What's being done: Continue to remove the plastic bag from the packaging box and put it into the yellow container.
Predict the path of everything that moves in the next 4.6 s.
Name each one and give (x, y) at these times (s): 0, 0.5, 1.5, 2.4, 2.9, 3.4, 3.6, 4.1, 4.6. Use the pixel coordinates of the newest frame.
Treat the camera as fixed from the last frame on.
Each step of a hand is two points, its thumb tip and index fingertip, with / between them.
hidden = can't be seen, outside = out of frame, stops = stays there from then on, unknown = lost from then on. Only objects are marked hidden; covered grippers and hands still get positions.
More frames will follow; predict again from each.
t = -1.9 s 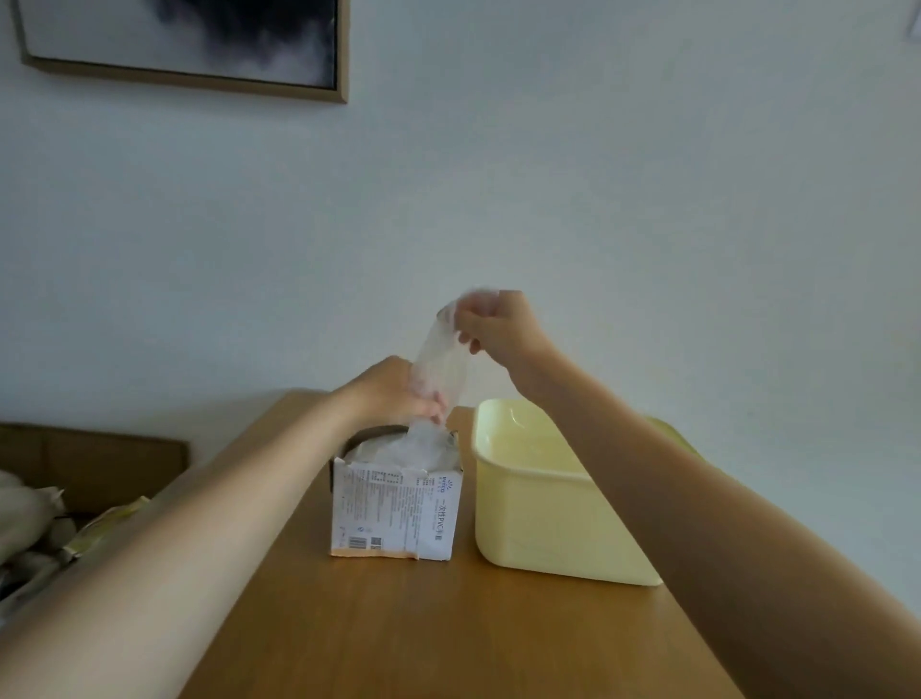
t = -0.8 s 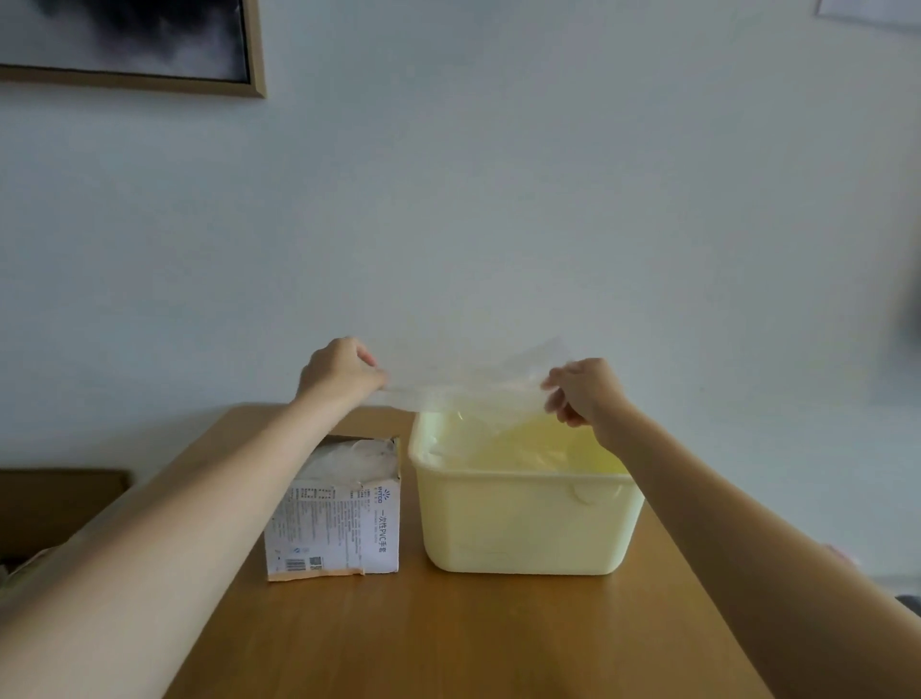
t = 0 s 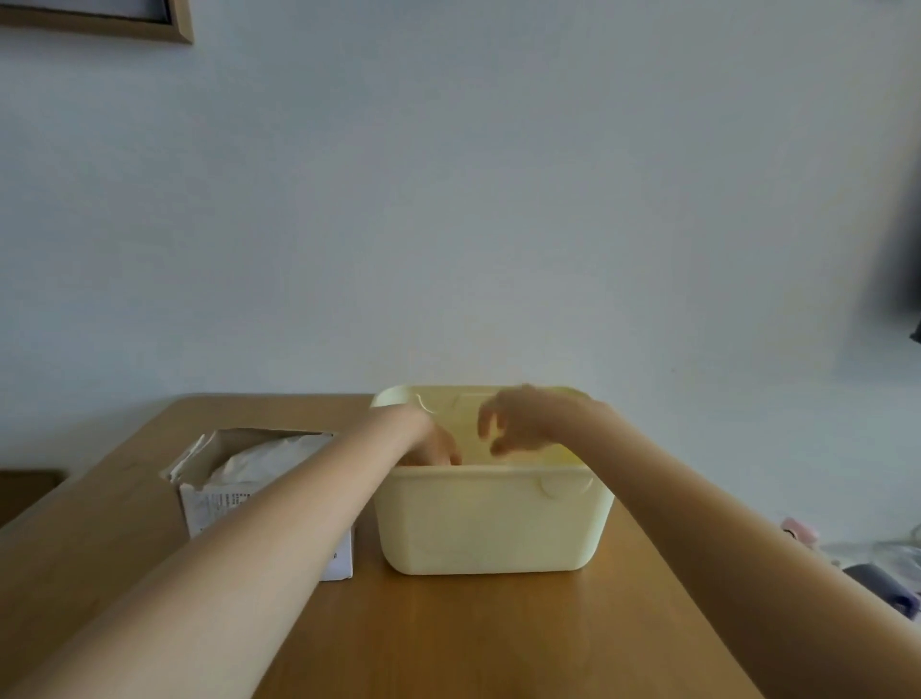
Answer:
clear plastic glove: hidden hidden (264, 463) (245, 421) (251, 413) (288, 446) (297, 428) (316, 403) (380, 373)
left hand: (445, 478)/(451, 465) (400, 369)/(426, 381) (248, 430)/(272, 409) (235, 400)/(238, 414) (244, 365)/(246, 380) (267, 440)/(277, 439) (259, 446)/(258, 450) (275, 450)/(264, 451) (286, 457)/(307, 447)
right hand: (497, 446)/(482, 430) (474, 393)/(472, 395) (300, 429)/(283, 418) (239, 485)/(253, 453) (227, 432)/(263, 449) (282, 428)/(284, 423) (327, 396)/(324, 382) (370, 351)/(361, 334) (412, 265)/(393, 256)

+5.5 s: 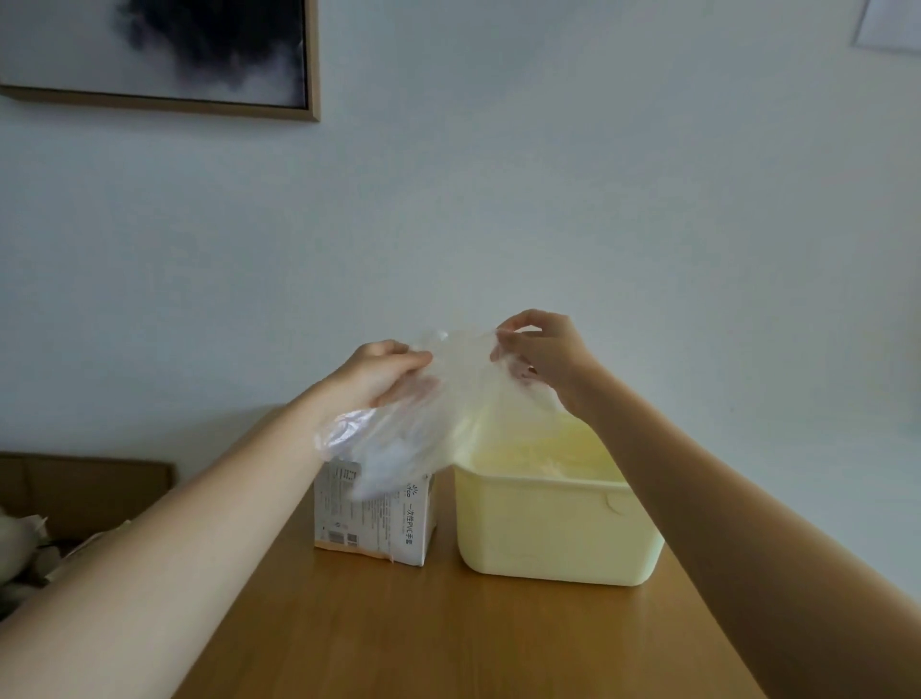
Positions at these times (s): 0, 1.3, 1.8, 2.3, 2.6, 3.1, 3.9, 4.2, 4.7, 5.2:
clear plastic glove: (439, 406) (523, 429) hidden hidden hidden hidden hidden hidden hidden hidden
clear plastic glove: hidden hidden (395, 425) (395, 425) (395, 425) (395, 425) (359, 415) (349, 409) (375, 360) (406, 361)
left hand: (429, 354)/(420, 361) (438, 347)/(433, 354) (504, 481)/(517, 478) (524, 486)/(513, 481) (477, 371)/(492, 376) (374, 410)/(392, 394) (366, 376)/(370, 395) (354, 355)/(362, 374) (358, 277)/(368, 294) (370, 261)/(377, 267)
right hand: (500, 333)/(502, 337) (618, 425)/(606, 429) (625, 461)/(614, 464) (576, 500)/(588, 490) (513, 421)/(514, 423) (404, 399)/(410, 401) (381, 394)/(376, 396) (330, 476)/(339, 460) (335, 436)/(351, 426) (404, 377)/(415, 384)

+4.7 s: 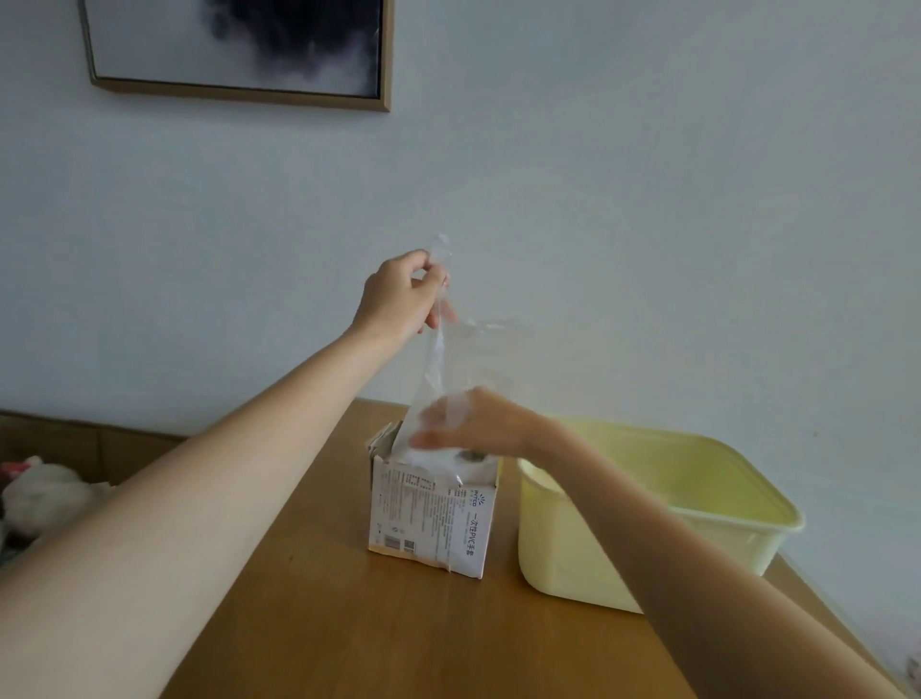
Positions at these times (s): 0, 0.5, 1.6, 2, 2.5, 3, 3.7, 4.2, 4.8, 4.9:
clear plastic glove: (446, 360) (479, 362) (589, 453) (608, 495) hidden hidden hidden hidden hidden hidden
clear plastic glove: hidden hidden hidden (441, 424) (441, 424) (441, 424) (421, 398) (427, 402) (408, 415) (405, 411)
left hand: (434, 271)/(445, 290) (448, 255)/(454, 262) (555, 349)/(542, 333) (600, 500)/(598, 487) (595, 446)/(603, 453) (432, 402)/(440, 396) (411, 359)/(414, 364) (428, 356)/(414, 364) (395, 336)/(400, 357) (392, 323)/(398, 346)
right hand: (403, 438)/(416, 427) (478, 380)/(488, 389) (713, 451)/(701, 438) (689, 425)/(673, 409) (631, 481)/(620, 479) (466, 413)/(444, 403) (416, 463)/(428, 423) (403, 456)/(424, 423) (414, 446)/(419, 433) (404, 463)/(412, 473)

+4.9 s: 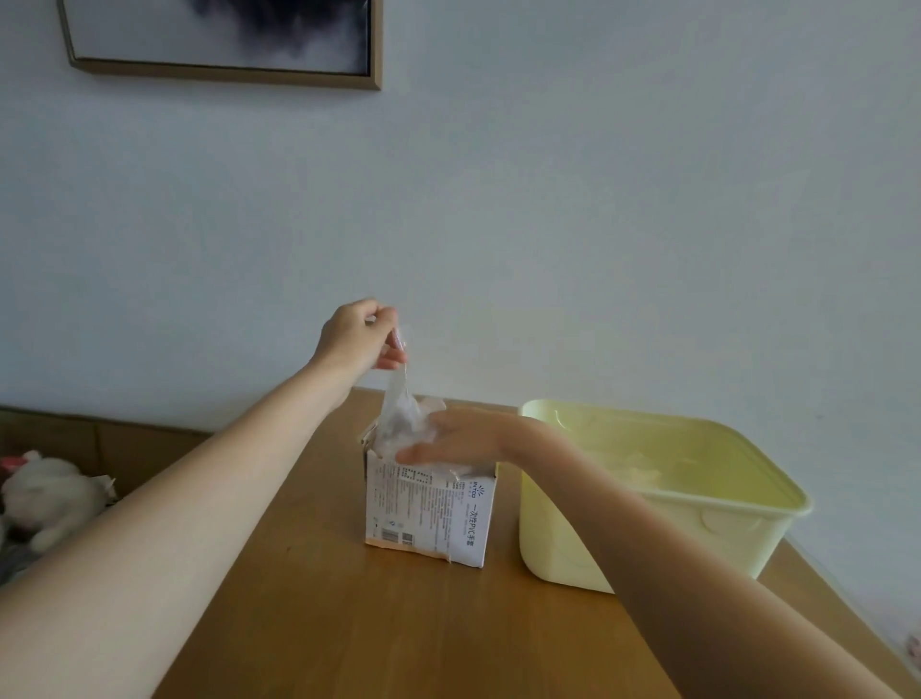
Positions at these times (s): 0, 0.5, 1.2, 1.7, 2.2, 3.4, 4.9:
clear plastic glove: (401, 399) (460, 353) (551, 362) (596, 426) (638, 467) hidden hidden
clear plastic glove: hidden hidden (490, 407) (490, 407) (490, 407) (424, 406) (594, 350)
left hand: (386, 309)/(393, 332) (422, 241)/(435, 256) (561, 314)/(543, 326) (505, 339)/(494, 335) (601, 505)/(600, 490) (418, 383)/(419, 391) (494, 289)/(492, 297)
right hand: (401, 452)/(410, 462) (424, 384)/(438, 384) (563, 360)/(560, 352) (680, 410)/(671, 412) (703, 415)/(690, 387) (416, 443)/(425, 396) (581, 344)/(585, 348)

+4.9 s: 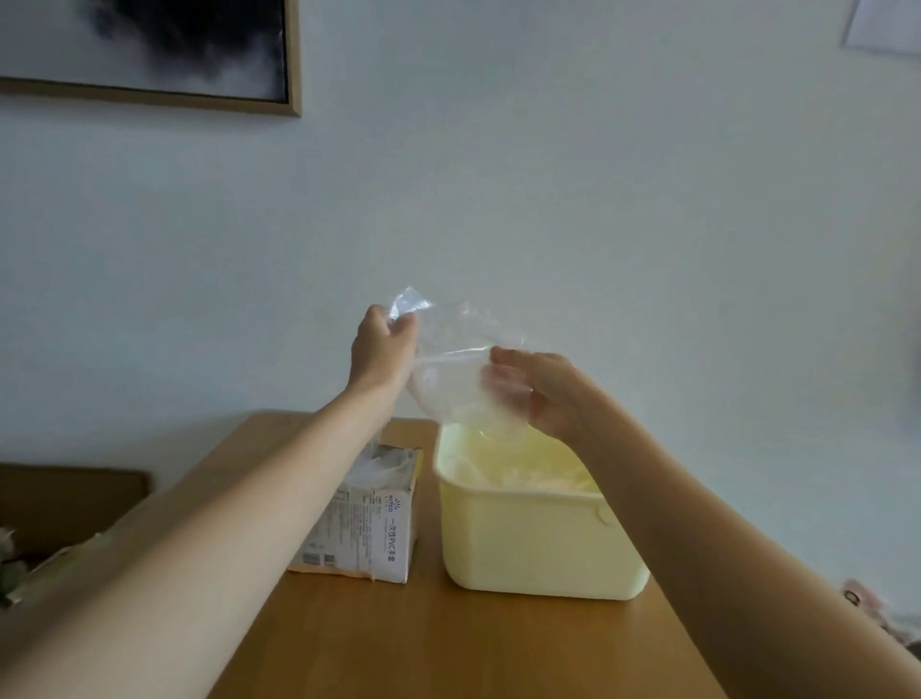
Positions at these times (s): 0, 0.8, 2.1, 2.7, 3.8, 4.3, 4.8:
clear plastic glove: hidden (365, 449) (365, 449) (338, 443) (372, 370) (459, 361) (484, 433)
left hand: (404, 310)/(405, 318) (519, 481)/(533, 486) (354, 432)/(374, 426) (344, 387)/(342, 391) (392, 370)/(383, 370) (417, 368)/(414, 368) (468, 348)/(480, 332)
right hand: (488, 359)/(490, 363) (613, 452)/(603, 464) (388, 426)/(391, 417) (344, 430)/(362, 387) (398, 337)/(391, 341) (428, 358)/(455, 318) (451, 364)/(452, 388)

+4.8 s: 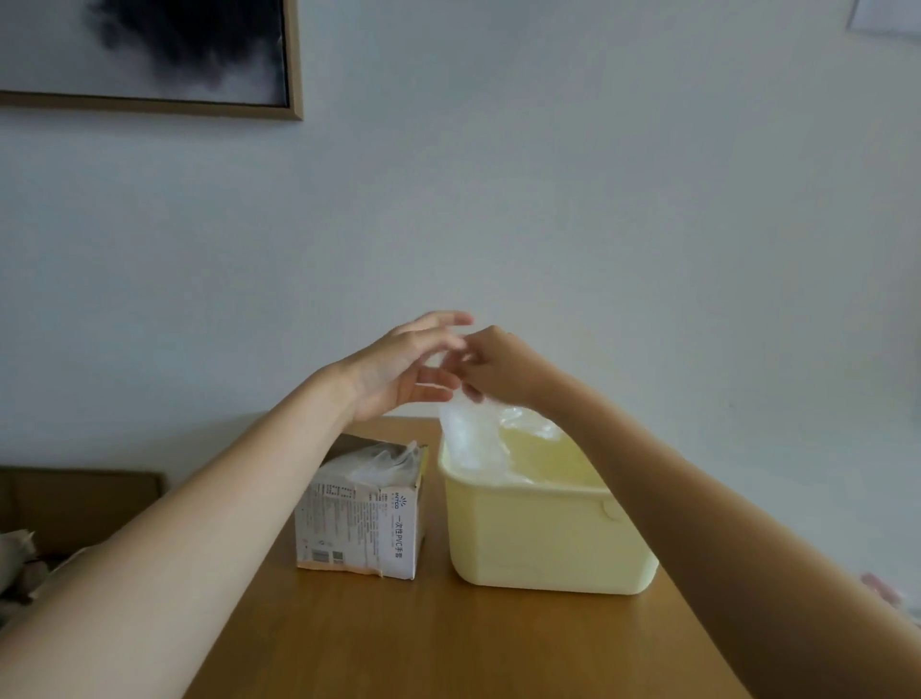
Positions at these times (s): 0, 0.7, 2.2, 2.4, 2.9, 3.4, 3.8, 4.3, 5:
clear plastic glove: (486, 429) (502, 448) hidden hidden hidden hidden hidden hidden hidden
clear plastic glove: (374, 464) (374, 464) (374, 464) (368, 461) (353, 454) (341, 430) (369, 441) (409, 385) (503, 408)
left hand: (469, 346)/(482, 329) (479, 357)/(467, 345) (390, 413)/(400, 421) (382, 472)/(383, 465) (361, 431)/(353, 439) (366, 377)/(370, 383) (368, 401)/(372, 422) (388, 316)/(417, 364) (465, 363)/(456, 370)
right hand: (454, 362)/(455, 386) (594, 409)/(579, 426) (442, 407)/(437, 418) (377, 471)/(391, 458) (361, 419)/(366, 429) (341, 490)/(354, 499) (357, 415)/(356, 440) (448, 329)/(412, 345) (560, 368)/(550, 387)

